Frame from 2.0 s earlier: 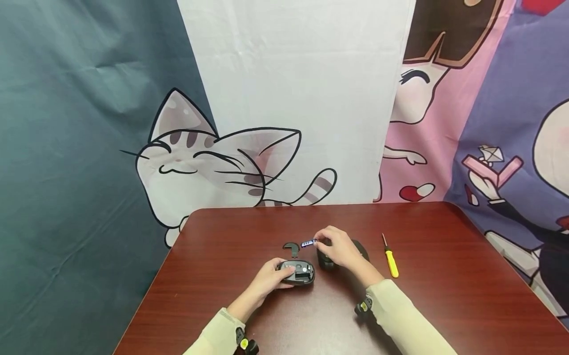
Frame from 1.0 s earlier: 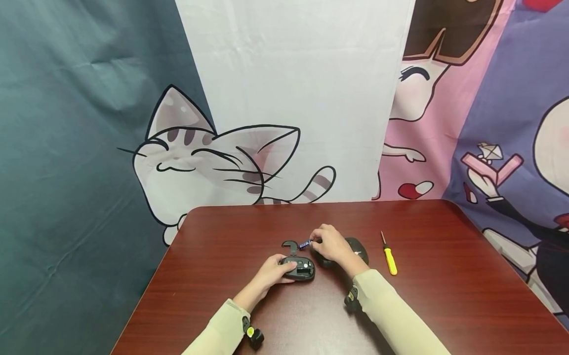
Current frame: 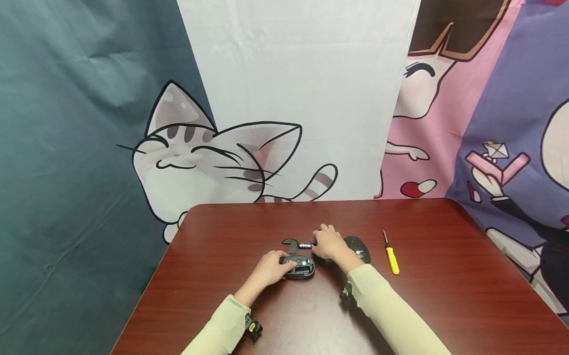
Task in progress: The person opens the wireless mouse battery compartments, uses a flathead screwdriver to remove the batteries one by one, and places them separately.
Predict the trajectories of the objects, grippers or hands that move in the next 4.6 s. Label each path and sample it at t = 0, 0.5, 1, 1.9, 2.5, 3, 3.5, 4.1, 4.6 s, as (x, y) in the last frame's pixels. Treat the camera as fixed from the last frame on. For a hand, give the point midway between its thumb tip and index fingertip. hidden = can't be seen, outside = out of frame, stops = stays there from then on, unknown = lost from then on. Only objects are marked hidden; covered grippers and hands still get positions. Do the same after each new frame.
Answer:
black wireless mouse: (326, 259) (326, 259) (326, 259) (326, 259) (332, 253) (333, 254) (332, 250) (336, 243) (338, 255)
left hand: (292, 262) (290, 260) (292, 253) (324, 252) (326, 254) (326, 255) (326, 249) (331, 243) (332, 251)
right hand: (313, 248) (314, 242) (323, 234) (336, 246) (334, 254) (334, 255) (333, 247) (337, 244) (339, 253)

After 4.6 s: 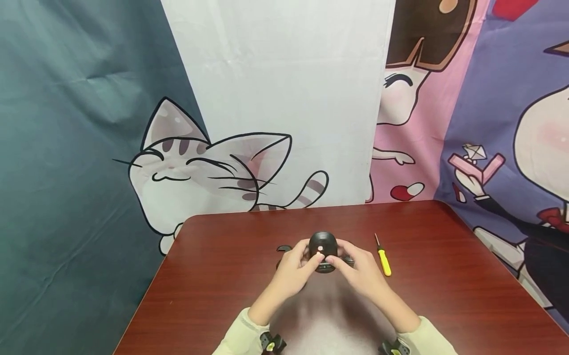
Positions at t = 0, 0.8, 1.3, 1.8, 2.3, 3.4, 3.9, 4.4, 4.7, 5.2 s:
black wireless mouse: (324, 252) (322, 269) (328, 276) (329, 277) (328, 284) stops
left hand: (321, 251) (320, 268) (327, 267) (327, 268) (325, 269) (320, 269) stops
right hand: (328, 253) (355, 248) (355, 252) (338, 263) (333, 272) (330, 275) stops

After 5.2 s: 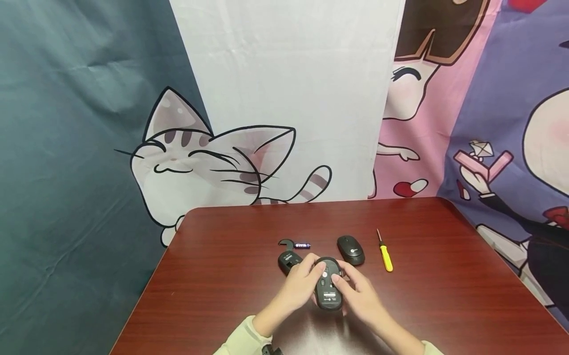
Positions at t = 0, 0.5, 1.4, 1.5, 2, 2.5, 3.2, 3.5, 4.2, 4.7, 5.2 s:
black curved battery cover: hidden (330, 261) (329, 257) (329, 254) (327, 240) (323, 237) (321, 239) (320, 241) stops
left hand: (324, 266) (327, 271) (325, 270) (324, 271) (325, 274) (325, 275) (325, 276) (325, 277) (325, 279) (322, 278) (317, 271)
right hand: (331, 271) (333, 268) (334, 260) (333, 258) (330, 243) (326, 239) (324, 241) (323, 242) (321, 246) (322, 243) (332, 235)

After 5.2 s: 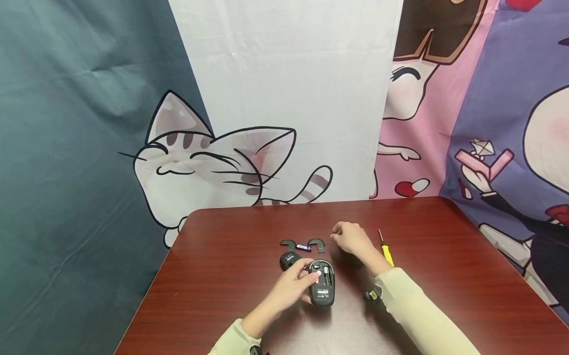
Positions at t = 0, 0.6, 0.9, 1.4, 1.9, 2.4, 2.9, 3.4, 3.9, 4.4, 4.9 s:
black wireless mouse: (322, 283) (316, 275) (316, 273) (317, 270) (319, 268) (320, 265) (320, 264) (320, 264) (319, 260) (320, 258) (324, 259)
yellow-handled screwdriver: (386, 251) (386, 251) (386, 251) (386, 251) (380, 249) (381, 246) (390, 234) (396, 229) (383, 218) (360, 217) (351, 221)
black and silver battery: (327, 275) (320, 267) (322, 265) (323, 263) (326, 261) (328, 260) (327, 261) (328, 263) (328, 262) (329, 261) (334, 262)
left hand: (318, 271) (313, 263) (313, 263) (314, 261) (316, 259) (319, 262) (318, 262) (317, 262) (316, 257) (318, 255) (322, 253)
right hand: (333, 235) (361, 236) (374, 238) (387, 245) (390, 257) (390, 262) (399, 247) (408, 236) (406, 232) (400, 236) (393, 245)

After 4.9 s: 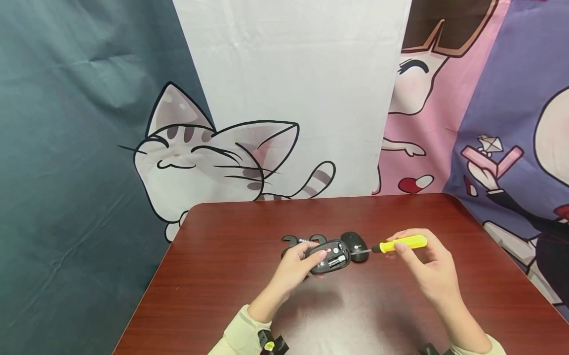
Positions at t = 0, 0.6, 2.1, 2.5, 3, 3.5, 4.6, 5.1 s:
black wireless mouse: (327, 256) (328, 257) (327, 258) (327, 257) (326, 257) (326, 259) (323, 267) (325, 270)
yellow-handled screwdriver: (389, 247) (385, 254) (364, 264) (372, 257) (380, 255) (390, 246) stops
black and silver battery: (337, 260) (337, 262) (337, 263) (336, 263) (334, 263) (334, 263) (331, 272) (333, 275)
left hand: (325, 251) (324, 253) (323, 255) (323, 254) (324, 254) (322, 255) (320, 264) (321, 265)
right hand: (399, 244) (393, 249) (360, 265) (374, 255) (391, 250) (401, 242) (385, 245) (388, 249)

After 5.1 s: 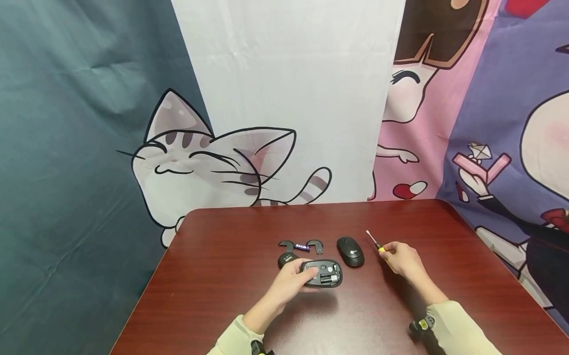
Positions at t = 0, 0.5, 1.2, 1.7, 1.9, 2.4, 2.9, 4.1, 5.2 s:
black and silver battery: (329, 278) (330, 278) (329, 276) (327, 272) (326, 270) (325, 267) (324, 266) (328, 266) (329, 268)
left hand: (317, 269) (317, 269) (317, 268) (315, 264) (314, 262) (313, 260) (313, 258) (314, 258) (315, 263)
right hand: (383, 253) (383, 257) (386, 259) (381, 245) (373, 243) (356, 249) (347, 254) (335, 267) (338, 271)

